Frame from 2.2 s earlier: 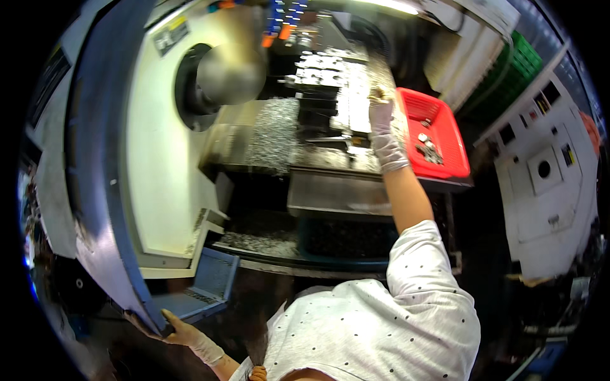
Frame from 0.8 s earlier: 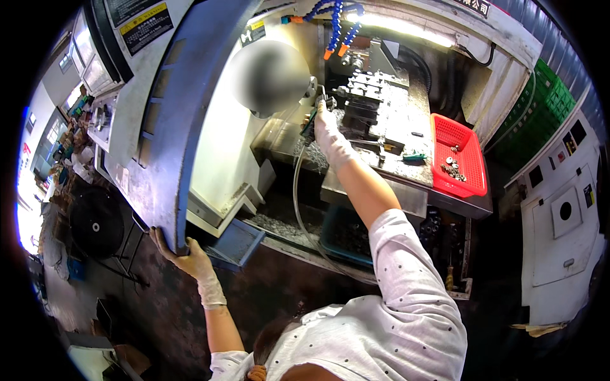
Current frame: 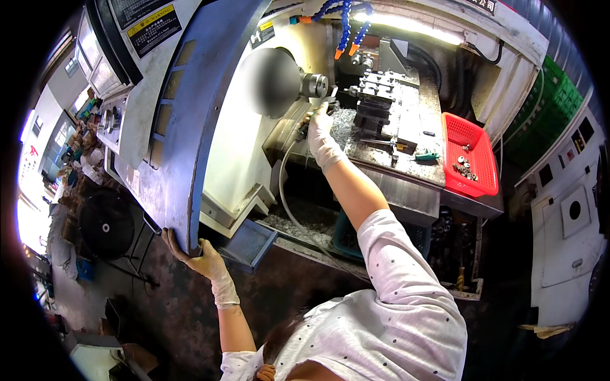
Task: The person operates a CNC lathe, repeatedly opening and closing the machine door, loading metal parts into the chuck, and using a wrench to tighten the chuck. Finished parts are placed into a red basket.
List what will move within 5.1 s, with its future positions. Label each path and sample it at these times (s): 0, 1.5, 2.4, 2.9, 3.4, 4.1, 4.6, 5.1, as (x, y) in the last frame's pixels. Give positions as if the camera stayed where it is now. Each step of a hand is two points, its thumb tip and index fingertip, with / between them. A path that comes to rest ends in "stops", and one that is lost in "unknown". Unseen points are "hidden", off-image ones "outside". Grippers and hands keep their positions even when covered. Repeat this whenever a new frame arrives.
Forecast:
round metal blank: hidden hidden (309, 141) (323, 85) (322, 84) (330, 87) (302, 87) hidden
left hand: (198, 245)/(167, 232) (183, 243)/(154, 235) (189, 250)/(160, 240) (200, 254)/(168, 245) (103, 160)/(91, 149) (139, 125)/(120, 115) (119, 141)/(92, 130) (468, 336)/(472, 330)
right hand: (324, 98)/(312, 110) (420, 252)/(428, 242) (310, 158)/(306, 153) (315, 89)/(332, 84) (319, 83)/(334, 87) (325, 82)/(338, 84) (316, 215)/(316, 203) outside

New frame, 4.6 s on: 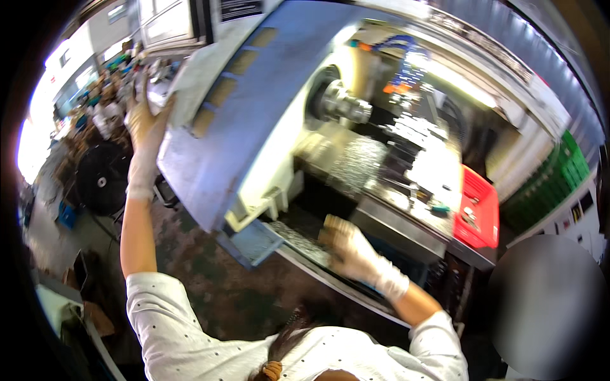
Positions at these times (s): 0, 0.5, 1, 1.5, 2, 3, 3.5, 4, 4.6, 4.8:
left hand: (179, 93)/(155, 69) (438, 379)/(442, 374) (438, 379)/(436, 373) unknown
right hand: (342, 232)/(344, 222) outside outside unknown

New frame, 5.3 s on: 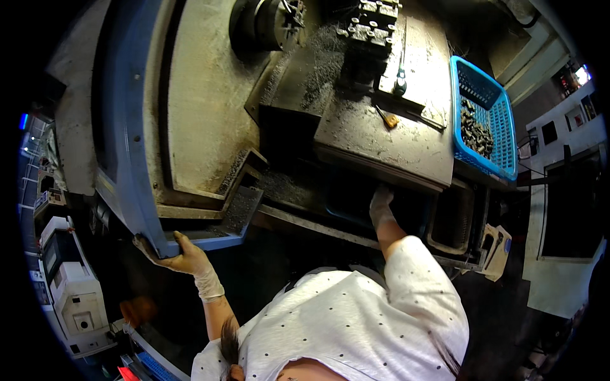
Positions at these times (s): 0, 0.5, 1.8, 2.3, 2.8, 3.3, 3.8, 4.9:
small metal blank: hidden (293, 35) (287, 11) (280, 8) stops
green-handled screwdriver: (401, 80) (401, 80) (401, 80) (401, 80) (428, 55) outside outside outside
left hand: (171, 232)/(140, 243) (177, 233)/(150, 240) (184, 239)/(158, 243) (181, 234)/(155, 239) (180, 241)/(156, 246) (185, 255)/(162, 263) (186, 256)/(163, 264) (185, 251)/(161, 254)
right hand: (368, 185)/(368, 181) (302, 36)/(301, 37) (296, 9)/(301, 8) (312, 62)/(319, 38) (422, 60)/(424, 51) outside outside outside

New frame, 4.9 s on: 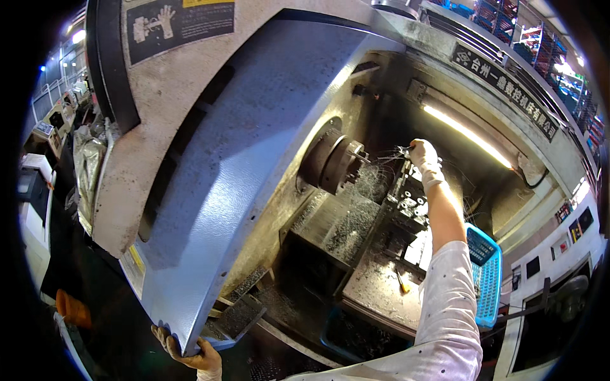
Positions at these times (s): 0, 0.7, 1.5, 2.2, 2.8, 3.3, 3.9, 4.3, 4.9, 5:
blue sliding lathe door marked CJK0640: (214, 195) (214, 195) (193, 240) (317, 267) (124, 286) hidden hidden hidden hidden hidden
green-handled screwdriver: (408, 150) (451, 191) (421, 255) hidden hidden hidden hidden hidden hidden hidden
left hand: (186, 340)/(164, 335) (155, 336)/(142, 315) (145, 327)/(123, 315) (126, 375)/(113, 368) unknown
right hand: (413, 148)/(411, 143) (443, 196)/(448, 188) (231, 332)/(236, 318) (362, 359)/(362, 348) (81, 301)/(81, 302) unknown

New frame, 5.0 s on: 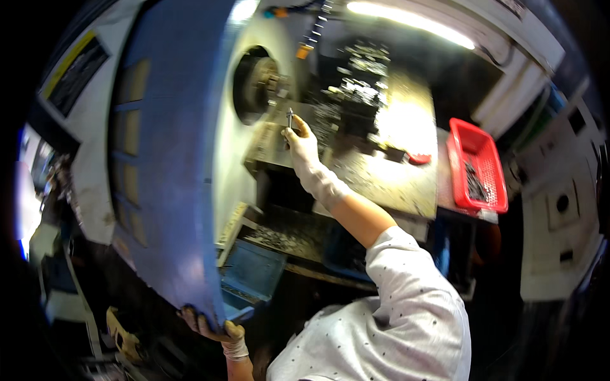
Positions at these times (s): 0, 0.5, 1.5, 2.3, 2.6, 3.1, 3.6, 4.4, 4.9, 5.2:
machined metal pin: (290, 120) (458, 187) hidden hidden hidden hidden hidden hidden hidden hidden
air blow gun with hose: hidden hidden (454, 261) (272, 136) (286, 136) (307, 143) (452, 247) hidden hidden hidden
metal pin blank: hidden hidden hidden hidden hidden hidden hidden (400, 260) (276, 117) (278, 109)
left hand: (224, 324)/(195, 315) (194, 304)/(166, 306) (187, 302)/(159, 302) (227, 299)/(211, 299) (231, 299)/(214, 299) (222, 304)/(206, 302) (197, 301)/(171, 302) (201, 308)/(172, 311) (214, 308)/(189, 313) (221, 315)/(202, 318)
right hand: (295, 125)/(299, 114) (451, 189)/(454, 195) (449, 269)/(453, 264) (278, 123)/(279, 124) (287, 122)/(289, 126) (311, 132)/(305, 139) (445, 252)/(453, 247) (397, 260)/(392, 261) (285, 107)/(275, 111) (291, 91)/(281, 94)

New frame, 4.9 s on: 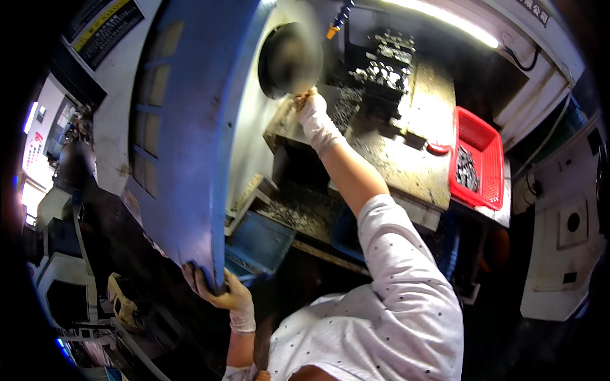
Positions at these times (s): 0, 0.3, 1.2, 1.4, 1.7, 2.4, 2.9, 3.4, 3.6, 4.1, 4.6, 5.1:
metal pin blank: (303, 95) (305, 89) (313, 69) hidden hidden hidden hidden hidden hidden hidden hidden hidden
left hand: (218, 270)/(192, 271) (224, 279)/(205, 278) (240, 285)/(208, 280) (204, 299)/(170, 288) (120, 226)/(99, 217) (89, 157)/(83, 132) (125, 141)/(92, 130) (273, 369)/(267, 367) (253, 367)/(251, 367) (157, 297)/(157, 295) (130, 237)/(133, 238) (109, 222)/(110, 224)
right hand: (312, 87)/(302, 90) (320, 73)/(310, 75) (301, 87)/(314, 67) (307, 81)/(314, 72) (327, 74)/(333, 69) (328, 79)/(336, 76) (290, 88)/(300, 85) (332, 282)/(335, 271) (271, 275)/(275, 254) (237, 214)/(250, 211) (197, 203)/(206, 206) (117, 165)/(119, 164)

